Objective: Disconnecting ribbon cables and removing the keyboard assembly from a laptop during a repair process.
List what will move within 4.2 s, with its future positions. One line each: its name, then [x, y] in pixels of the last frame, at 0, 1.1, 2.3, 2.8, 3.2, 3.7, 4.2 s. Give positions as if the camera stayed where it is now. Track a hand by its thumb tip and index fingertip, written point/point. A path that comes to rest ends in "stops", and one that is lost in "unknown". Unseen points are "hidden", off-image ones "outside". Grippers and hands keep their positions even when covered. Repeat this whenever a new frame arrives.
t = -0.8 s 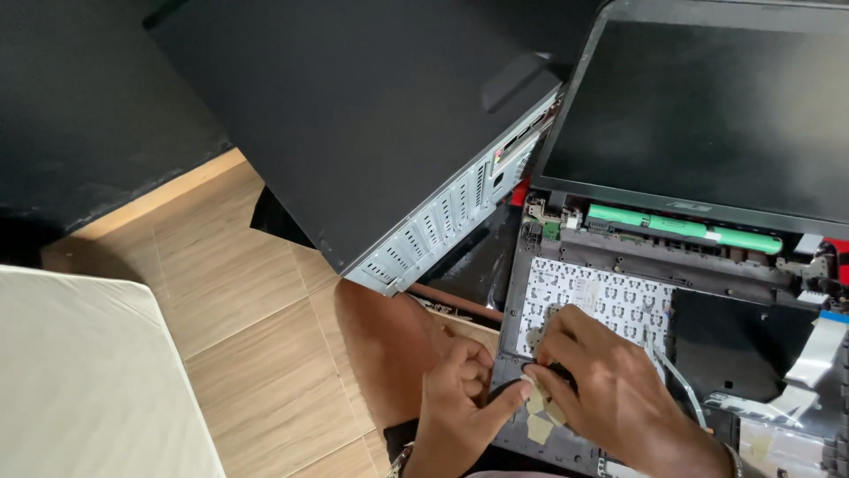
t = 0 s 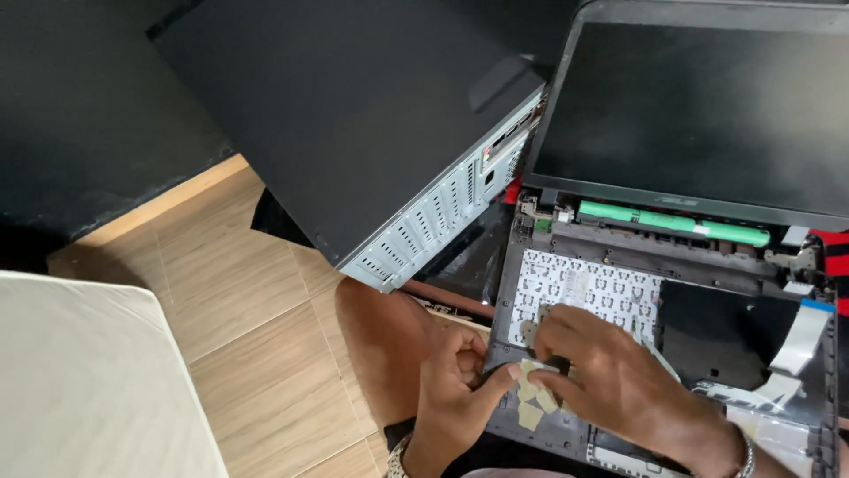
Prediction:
small piece of masking tape: hidden [839, 310] hidden hidden hidden hidden outside
small piece of masking tape: [535, 370] hidden hidden hidden hidden hidden [579, 379]
left hand: [513, 374]/[489, 360] [786, 432]/[789, 386] [809, 427]/[833, 367] [796, 427]/[825, 364] [791, 428]/[826, 366] [834, 456]/outside outside/[778, 476]
right hand: [532, 379]/[548, 364] outside outside/[845, 311] [844, 328]/[839, 313] outside outside outside

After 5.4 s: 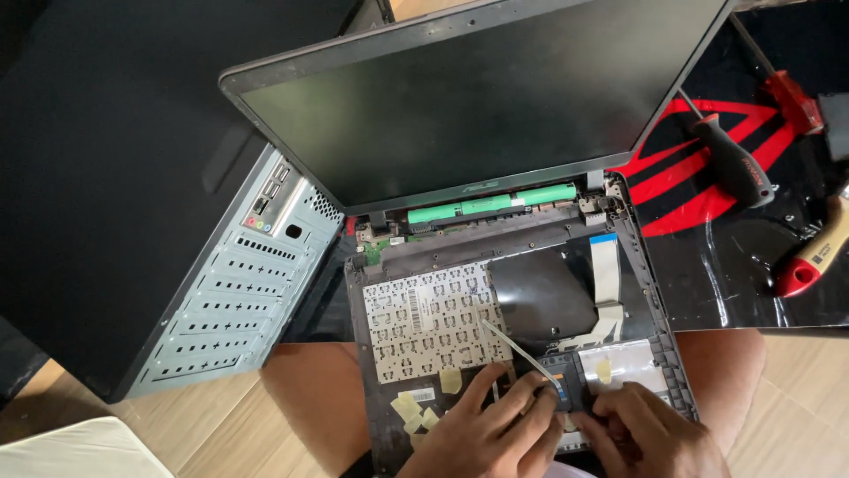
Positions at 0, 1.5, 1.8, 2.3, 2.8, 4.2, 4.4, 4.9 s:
grey laptop palm rest frame: [515, 343] [514, 339] [518, 343] [521, 346] [525, 365] stops
silver keyboard with black backing sheet and ribbon cable: [499, 311] [502, 309] [505, 313] [506, 314] [503, 322] [526, 309] [524, 312] [539, 297]
left hand: [548, 427]/[553, 413] [523, 423]/[534, 421] [366, 388]/[359, 386] [427, 377]/[384, 329] [477, 377]/[442, 307] [498, 371]/[435, 274] [499, 373]/[433, 268] [497, 383]/[456, 295]
right hand: [587, 417]/[599, 416] [675, 381]/[639, 366] [677, 390]/[656, 372] [630, 403]/[670, 352] [617, 342]/[645, 291] [677, 399]/[667, 372] [667, 391]/[690, 376] [679, 422]/[685, 364]

